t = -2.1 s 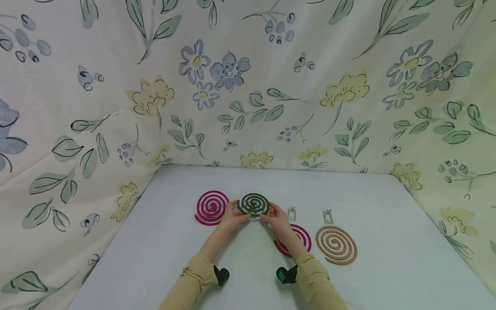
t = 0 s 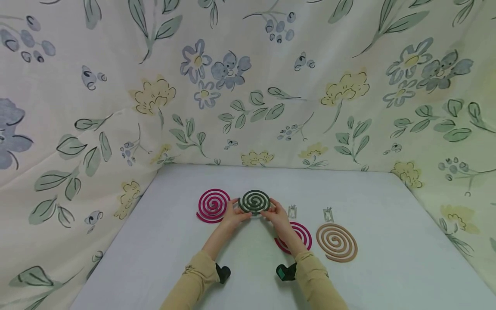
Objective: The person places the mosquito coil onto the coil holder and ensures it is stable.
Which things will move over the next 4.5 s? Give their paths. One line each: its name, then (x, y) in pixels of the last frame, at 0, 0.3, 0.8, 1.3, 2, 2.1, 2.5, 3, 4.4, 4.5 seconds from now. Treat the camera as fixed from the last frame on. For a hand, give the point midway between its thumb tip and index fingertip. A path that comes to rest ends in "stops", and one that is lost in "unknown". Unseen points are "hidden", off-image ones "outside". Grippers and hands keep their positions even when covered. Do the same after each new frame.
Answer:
left hand: (244, 207) (244, 207) (246, 207) (245, 208) (246, 214) (246, 216) (247, 222) (268, 228) (280, 239) (281, 239)
right hand: (265, 206) (265, 206) (265, 206) (266, 206) (267, 211) (268, 212) (278, 217) (296, 226) (306, 246) (305, 246)

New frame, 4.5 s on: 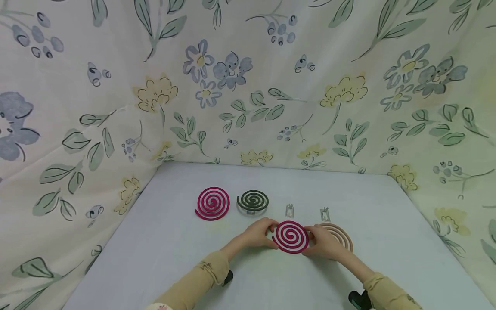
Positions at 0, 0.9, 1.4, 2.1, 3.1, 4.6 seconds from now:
magenta mosquito coil: (291, 237) (291, 237) (292, 230) (295, 208) (293, 201) (292, 203)
left hand: (278, 238) (279, 237) (279, 230) (279, 209) (281, 204) (282, 206)
right hand: (302, 244) (303, 243) (304, 238) (309, 216) (307, 210) (306, 211)

